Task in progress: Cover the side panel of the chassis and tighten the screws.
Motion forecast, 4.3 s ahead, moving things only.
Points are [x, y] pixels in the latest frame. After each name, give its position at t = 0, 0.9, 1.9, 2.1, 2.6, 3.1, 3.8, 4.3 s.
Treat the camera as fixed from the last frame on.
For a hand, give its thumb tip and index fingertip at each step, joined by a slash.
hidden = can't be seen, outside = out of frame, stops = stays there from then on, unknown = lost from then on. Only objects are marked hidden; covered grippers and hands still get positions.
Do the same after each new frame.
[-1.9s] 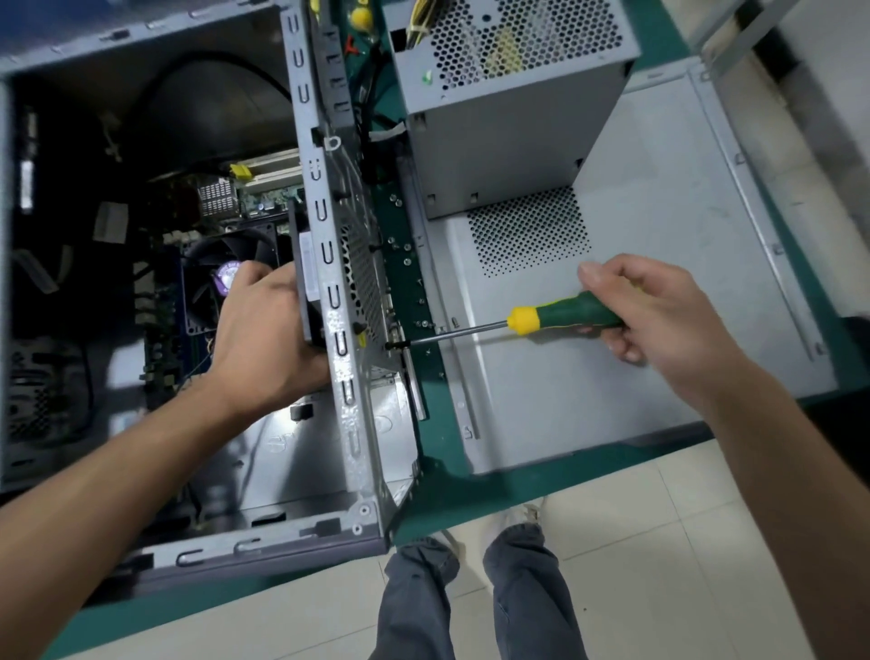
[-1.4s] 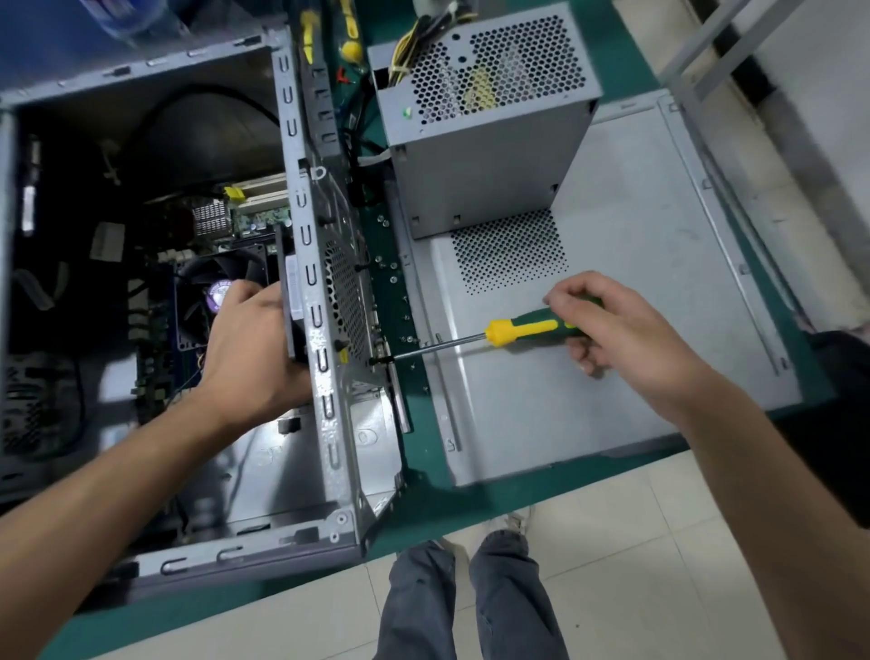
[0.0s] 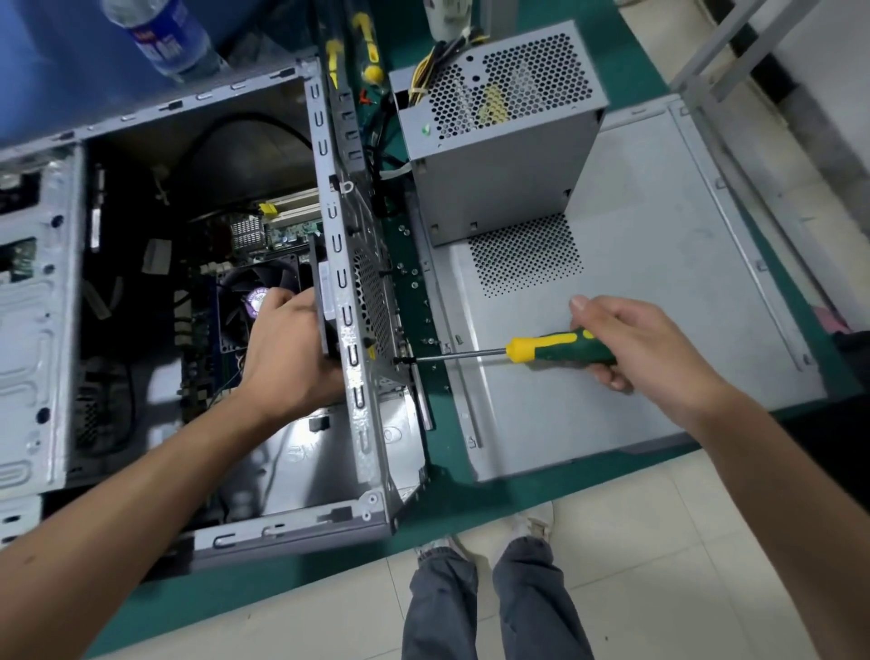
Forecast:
green and yellow screwdriver: [523, 350] [521, 344] [521, 343] [520, 347] [521, 344] [523, 352] [481, 266] [287, 173]
left hand: [360, 345]/[344, 349] [369, 348]/[345, 347] [365, 346]/[338, 350] [369, 348]/[341, 350] [373, 349]/[341, 349] [363, 347]/[339, 350] [372, 364]/[343, 358] [325, 377]/[341, 356]
right hand: [567, 307]/[575, 338] [570, 308]/[573, 330] [569, 329]/[566, 327] [568, 334]/[564, 330] [568, 335]/[572, 322] [560, 321]/[561, 348] [469, 343]/[461, 337] [291, 199]/[329, 188]

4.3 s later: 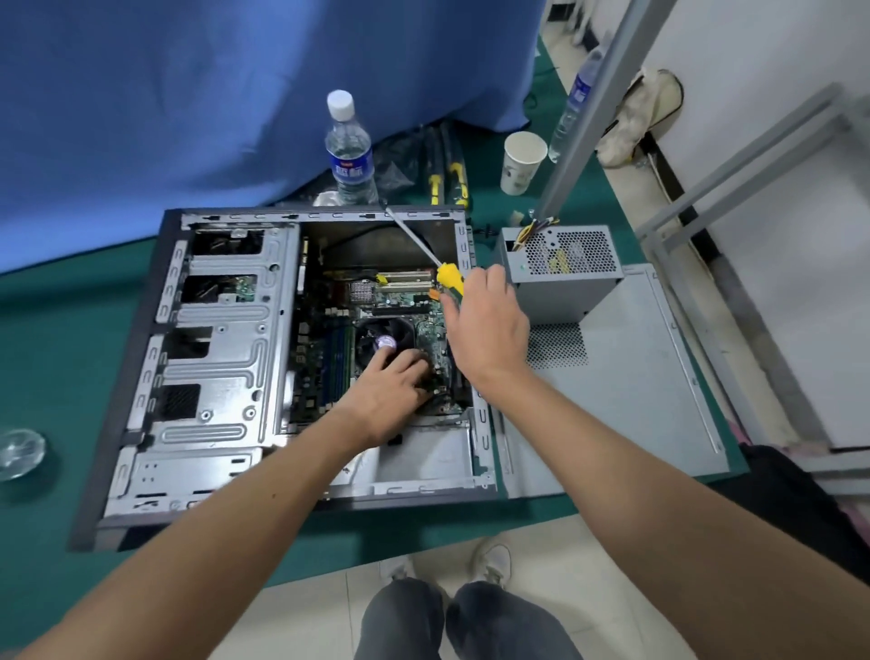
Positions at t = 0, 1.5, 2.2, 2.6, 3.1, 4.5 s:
green and yellow screwdriver: [449, 276] [459, 281] [460, 286] [490, 283] [524, 400] [520, 309]
left hand: [415, 403]/[423, 391] [292, 328]/[271, 288] [294, 332]/[271, 292] [294, 337]/[273, 294] stops
right hand: [448, 291]/[471, 289] [459, 299]/[474, 294] [460, 307]/[474, 300] [477, 296]/[488, 314] [503, 407]/[509, 425] [492, 312]/[493, 316]

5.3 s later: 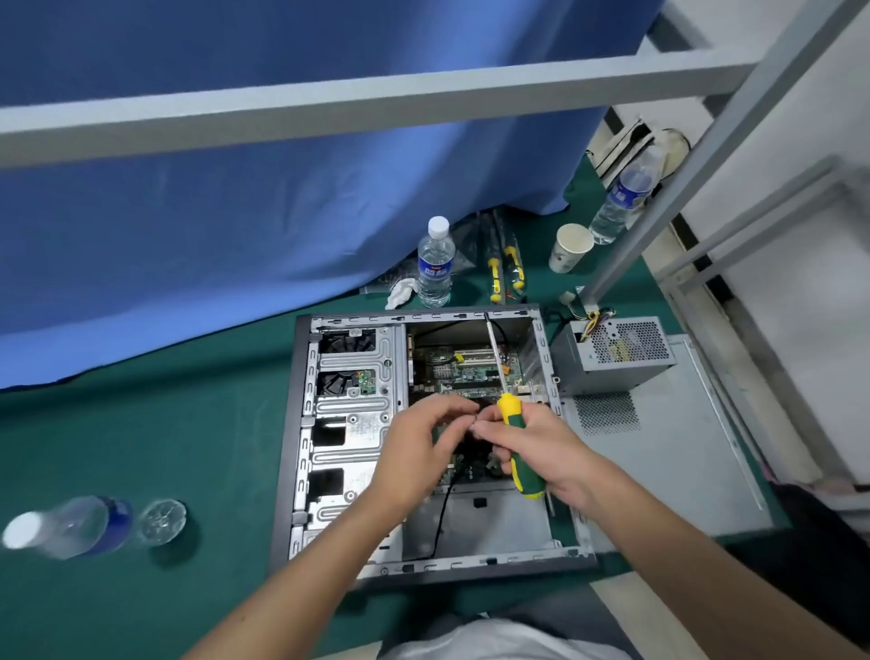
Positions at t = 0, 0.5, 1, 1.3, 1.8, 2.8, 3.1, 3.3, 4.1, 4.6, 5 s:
green and yellow screwdriver: [510, 406] [538, 398] [564, 416] [559, 416] [560, 424] [551, 364] [569, 334] [568, 333] [535, 345] [543, 315] [551, 319]
small silver screw: [474, 420] [493, 404] [456, 396] [452, 400] [461, 428] [485, 405] [508, 374] [513, 365] [506, 365] [501, 365] [497, 364]
left hand: [468, 419]/[475, 406] [484, 412]/[490, 402] [458, 407]/[456, 389] [453, 410]/[452, 395] [460, 431]/[459, 422] [482, 413]/[480, 411] [506, 381]/[506, 374] [510, 372]/[513, 365] [486, 387]/[486, 383] [500, 372]/[502, 365] [493, 371]/[496, 366]
right hand: [474, 428]/[477, 426] [509, 407]/[522, 430] [560, 421]/[587, 429] [556, 423]/[585, 428] [569, 421]/[577, 425] [569, 348]/[573, 334] [580, 316]/[594, 313] [573, 328]/[583, 321] [554, 344]/[550, 321] [562, 306]/[560, 285] [581, 305]/[582, 286]

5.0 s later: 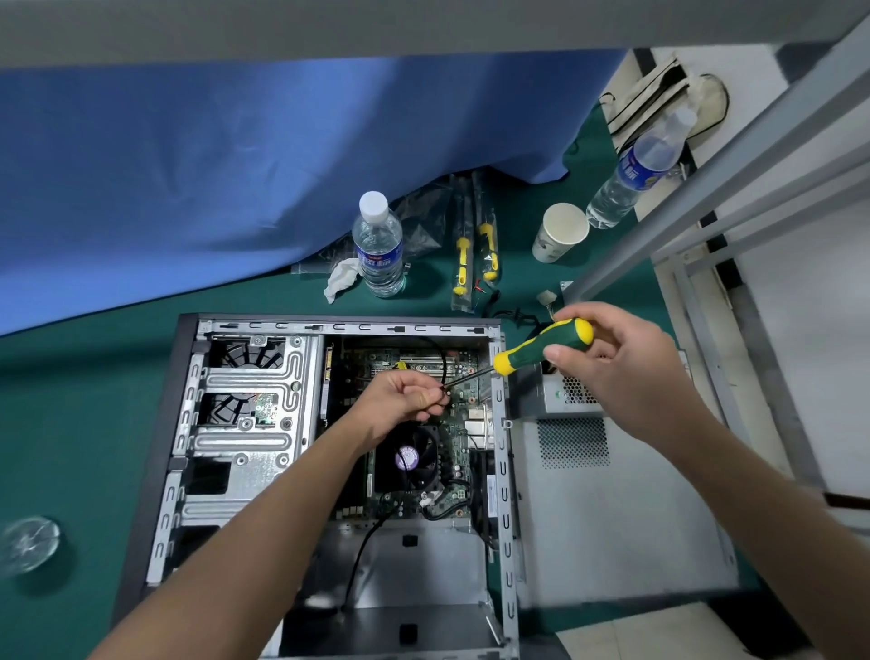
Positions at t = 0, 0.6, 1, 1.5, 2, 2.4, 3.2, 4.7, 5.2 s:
green and yellow screwdriver: [504, 363] [499, 358] [483, 354] [477, 342] [475, 343] [474, 344] [468, 358] [469, 375] [469, 376]
left hand: [438, 398]/[441, 392] [459, 394]/[460, 390] [456, 367]/[463, 370] [454, 370]/[462, 368] [455, 373]/[465, 374] [452, 376]/[459, 375] [333, 408]/[333, 370] [285, 407]/[273, 365] [285, 407]/[271, 364]
right hand: [547, 349]/[552, 323] [520, 344]/[508, 309] [495, 352]/[475, 323] [490, 329]/[479, 304] [493, 335]/[473, 321] [487, 333]/[467, 323] [480, 330]/[492, 340] [462, 344]/[463, 326] [454, 338]/[460, 331]

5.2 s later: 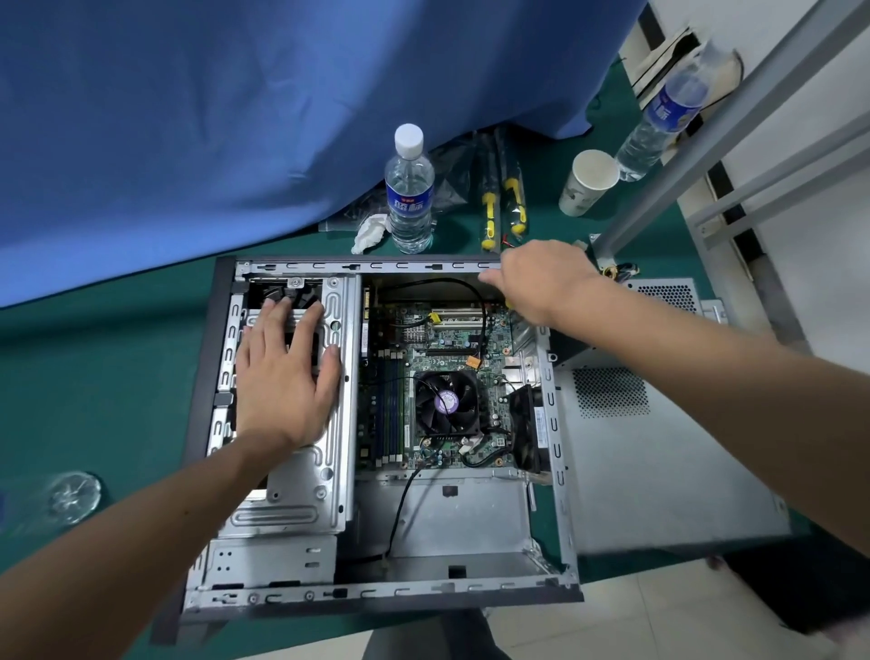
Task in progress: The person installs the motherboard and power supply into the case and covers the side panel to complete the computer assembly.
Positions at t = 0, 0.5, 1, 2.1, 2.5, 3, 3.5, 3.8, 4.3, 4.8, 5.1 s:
green and yellow screwdriver: [511, 310] [511, 312] [508, 297] [509, 315] [509, 315] [508, 314] [508, 311] [507, 298] [502, 298] [525, 300] [571, 337]
left hand: [327, 345]/[310, 306] [330, 343]/[311, 305] [328, 344]/[312, 308] [329, 344]/[311, 308] [329, 344]/[311, 307] [329, 343]/[312, 306] [328, 344]/[311, 306] [329, 345]/[312, 307] [328, 346]/[310, 307] [331, 347]/[313, 309] [350, 358]/[322, 321]
right hand: [496, 269]/[499, 267] [505, 276]/[506, 262] [514, 276]/[505, 260] [496, 274]/[506, 255] [491, 277]/[509, 254] [504, 282]/[503, 253] [498, 280]/[500, 260] [492, 266]/[512, 251] [508, 282]/[509, 265] [530, 266]/[558, 270] [618, 376]/[614, 371]

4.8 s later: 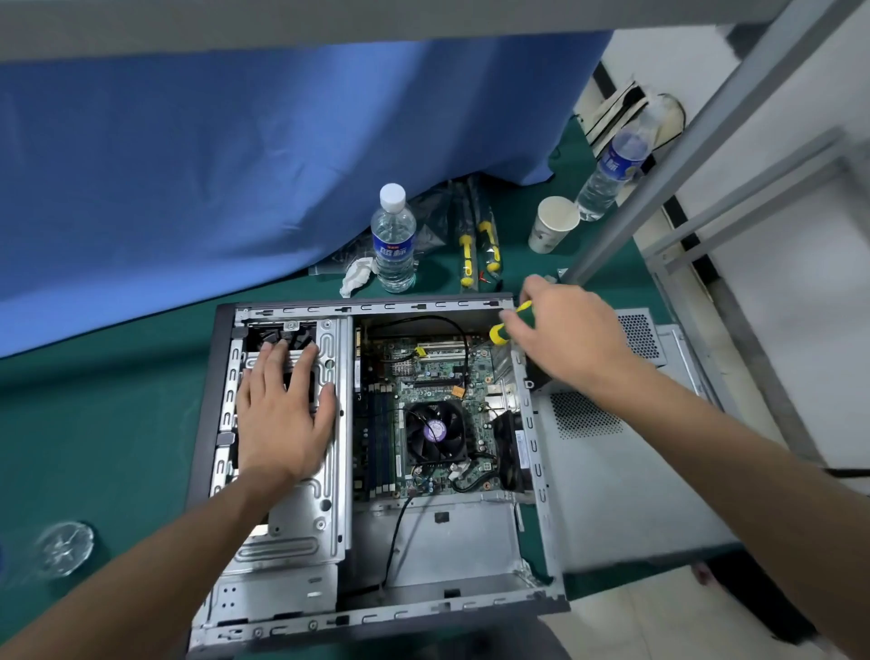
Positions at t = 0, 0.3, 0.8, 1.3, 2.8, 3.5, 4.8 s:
green and yellow screwdriver: [499, 333] [540, 365] [568, 466] [537, 442] [568, 437] [601, 472] [519, 363]
small silver screw: hidden hidden hidden hidden [516, 454] [486, 455] [461, 394]
left hand: [325, 384]/[308, 349] [344, 393]/[316, 359] [375, 457]/[334, 395] [374, 455]/[332, 393] [518, 460]/[523, 450] [479, 466]/[478, 455] [459, 397]/[458, 397]
right hand: [502, 304]/[526, 306] [582, 397]/[580, 393] [549, 476]/[545, 479] [538, 457]/[525, 460] [514, 456]/[513, 459] [586, 466]/[611, 480] [537, 347]/[546, 320]

